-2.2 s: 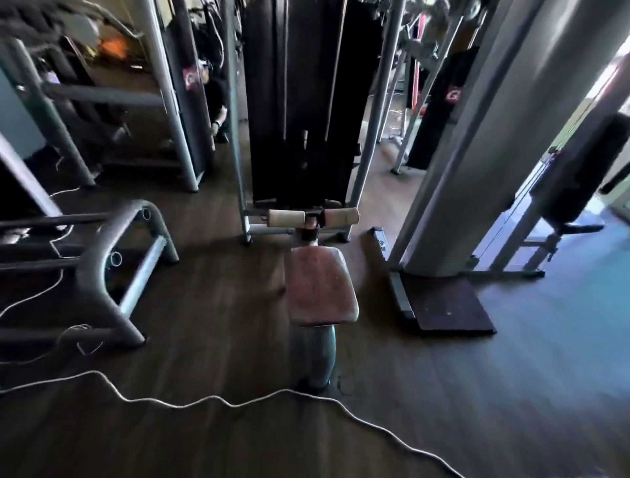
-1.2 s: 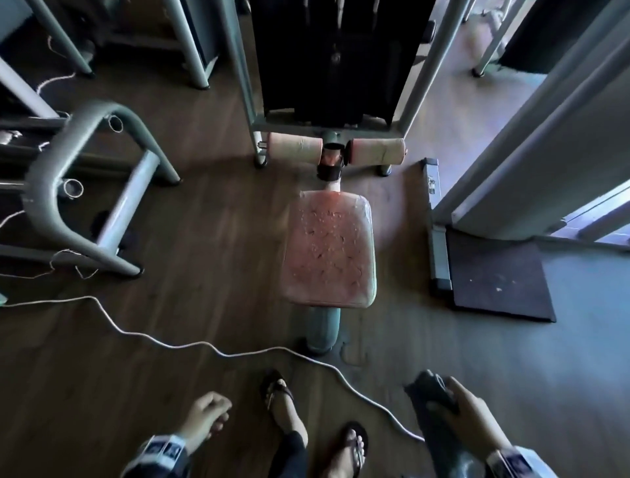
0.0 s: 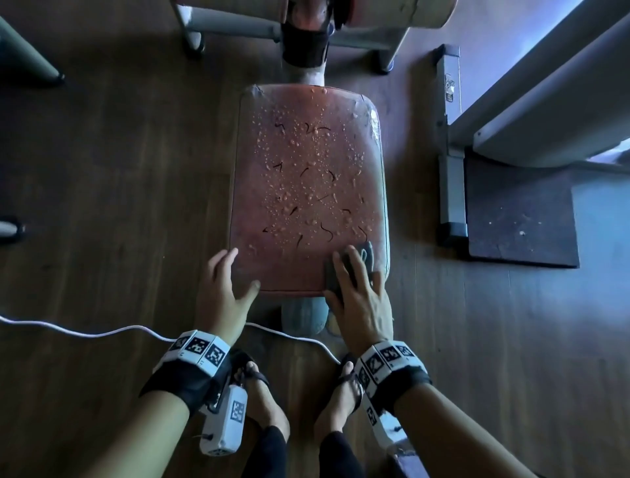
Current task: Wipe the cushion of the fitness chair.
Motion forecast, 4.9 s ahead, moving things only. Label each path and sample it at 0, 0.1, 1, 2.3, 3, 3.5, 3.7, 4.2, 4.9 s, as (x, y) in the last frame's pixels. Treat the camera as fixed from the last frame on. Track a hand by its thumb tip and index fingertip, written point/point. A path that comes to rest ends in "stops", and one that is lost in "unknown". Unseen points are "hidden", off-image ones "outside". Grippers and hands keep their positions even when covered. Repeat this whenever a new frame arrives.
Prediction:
gray cleaning rag: (348, 268) (355, 278) (361, 266) (363, 252) (361, 255) (357, 235) (357, 238) (362, 222) (361, 240)
right hand: (328, 292)/(340, 256) (337, 301)/(345, 273) (351, 273)/(356, 251) (343, 257)/(363, 229) (346, 263)/(357, 237) (344, 242)/(348, 215) (344, 246)/(347, 219) (353, 229)/(351, 205) (341, 242)/(348, 213)

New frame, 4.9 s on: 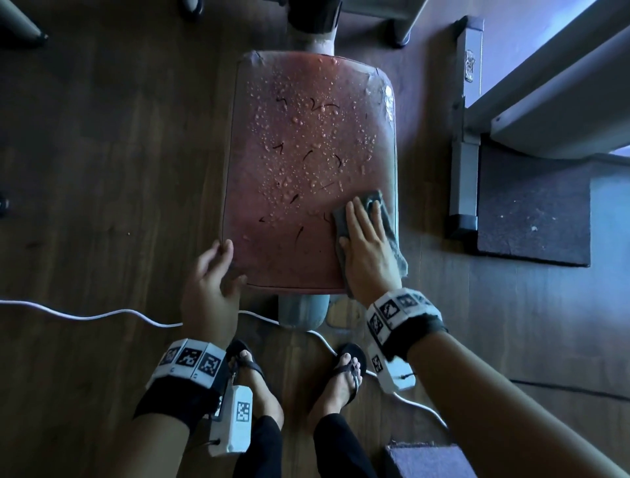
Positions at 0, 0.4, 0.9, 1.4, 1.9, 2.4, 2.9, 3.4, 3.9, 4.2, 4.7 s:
gray cleaning rag: (367, 235) (346, 247) (340, 243) (321, 261) (321, 262) (302, 248) (279, 254) (265, 201) (301, 218) (303, 235) (286, 215)
left hand: (243, 279)/(229, 244) (242, 279)/(231, 243) (243, 277)/(230, 244) (242, 279)/(230, 244) (238, 279)/(229, 243) (228, 268)/(220, 242) (216, 267)/(216, 248) (217, 269)/(221, 252) (226, 271)/(219, 246) (230, 264)/(219, 230) (223, 259)/(220, 226)
right hand: (346, 236)/(355, 204) (326, 254)/(330, 222) (320, 246)/(322, 215) (301, 277)/(301, 243) (301, 278)/(303, 243) (281, 255)/(284, 226) (251, 282)/(246, 239) (230, 219)/(238, 176) (279, 226)/(287, 195) (280, 240)/(295, 209) (261, 228)/(270, 192)

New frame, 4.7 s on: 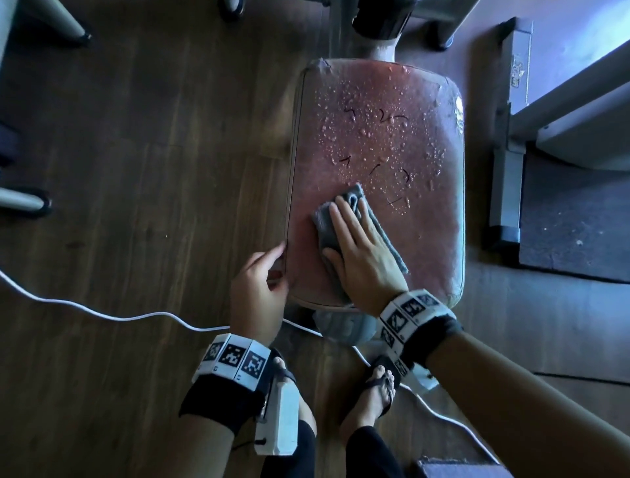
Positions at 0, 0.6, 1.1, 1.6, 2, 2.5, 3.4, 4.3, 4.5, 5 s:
gray cleaning rag: (354, 233) (348, 195) (327, 171) (334, 115) (331, 105) (320, 165) (449, 278) (453, 288) (450, 258) (450, 271)
left hand: (288, 276)/(286, 242) (294, 276)/(287, 246) (294, 276)/(285, 245) (292, 275)/(286, 244) (294, 275)/(289, 244) (292, 276)/(287, 246) (354, 262)/(297, 217) stops
right hand: (328, 245)/(338, 207) (324, 205)/(341, 169) (306, 183)/(316, 142) (309, 121)/(333, 83) (307, 105)/(326, 63) (289, 193)/(292, 149) (428, 288)/(450, 254) (453, 280)/(479, 250) (455, 249)/(479, 220) (454, 263)/(478, 231)

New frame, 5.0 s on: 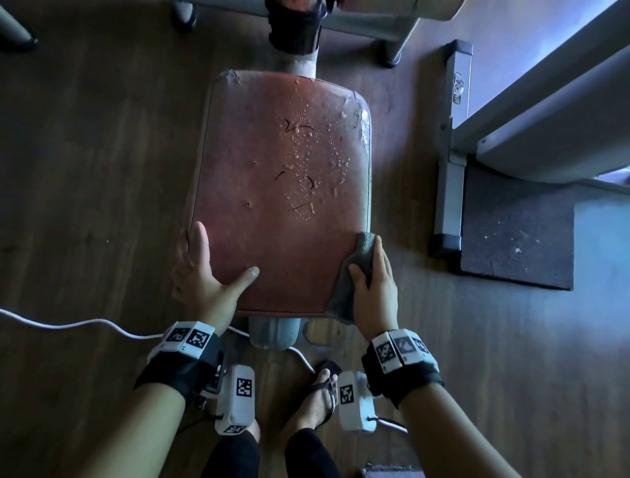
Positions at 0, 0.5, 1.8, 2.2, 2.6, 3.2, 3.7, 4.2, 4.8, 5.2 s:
gray cleaning rag: (352, 274) (354, 239) (355, 189) (356, 160) (355, 158) (353, 165) (349, 172) (338, 201) (317, 233) (317, 229)
right hand: (356, 266)/(379, 236) (356, 229)/(380, 200) (357, 177)/(379, 150) (358, 145)/(377, 117) (357, 143)/(372, 112) (350, 168)/(349, 137) (333, 179)/(340, 143) (322, 219)/(320, 182) (295, 250)/(289, 214) (292, 237)/(295, 199)

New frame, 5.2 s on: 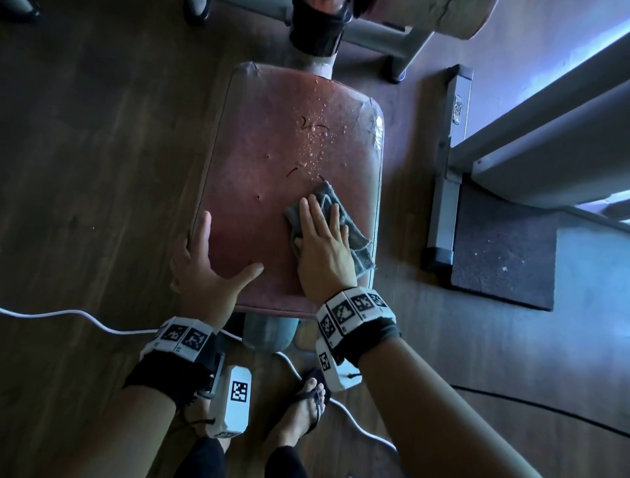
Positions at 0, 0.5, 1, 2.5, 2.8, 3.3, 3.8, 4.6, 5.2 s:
gray cleaning rag: (328, 229) (338, 219) (323, 213) (350, 281) (332, 310) (321, 315) (315, 316) (285, 318) (310, 278)
left hand: (262, 263)/(205, 210) (261, 262)/(204, 212) (261, 262)/(201, 210) (220, 259)/(208, 216) (214, 259)/(207, 215) (215, 257)/(206, 214) (214, 259)/(205, 215) stops
right hand: (302, 235)/(308, 197) (310, 227)/(319, 192) (300, 229)/(296, 188) (318, 282)/(345, 252) (321, 305)/(362, 290) (326, 306)/(372, 309) (316, 306)/(364, 311) (277, 308)/(327, 311) (297, 265)/(325, 232)

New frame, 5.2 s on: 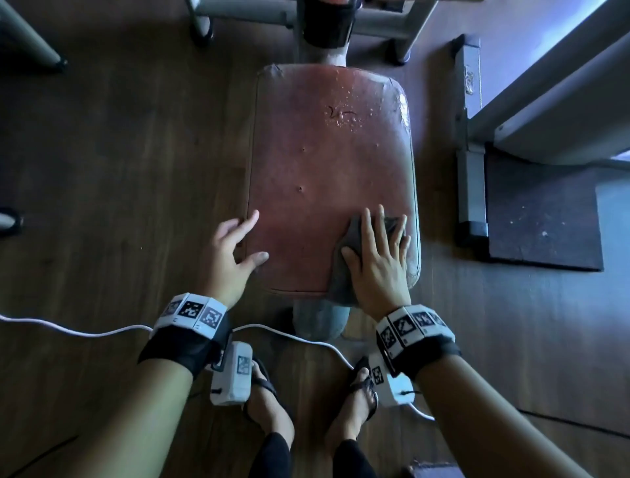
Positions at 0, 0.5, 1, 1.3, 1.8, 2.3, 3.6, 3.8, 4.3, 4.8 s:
gray cleaning rag: (362, 256) (335, 247) (326, 243) (278, 264) (309, 299) (323, 304) (267, 259) (268, 240) (270, 219) (270, 187)
left hand: (265, 255)/(253, 213) (289, 256)/(284, 228) (342, 276)/(335, 230) (298, 277)/(247, 244) (324, 292)/(271, 300) (336, 297)/(282, 301) (268, 255)/(240, 232) (268, 238)/(242, 213) (273, 210)/(248, 190) (270, 183)/(244, 160)
right hand: (347, 247)/(368, 212) (378, 227)/(390, 192) (385, 244)/(394, 204) (384, 244)/(395, 206) (385, 246)/(395, 206) (386, 247)/(395, 207) (380, 235)/(395, 203) (379, 239)/(395, 201) (363, 175)/(423, 173) (363, 179)/(420, 171)

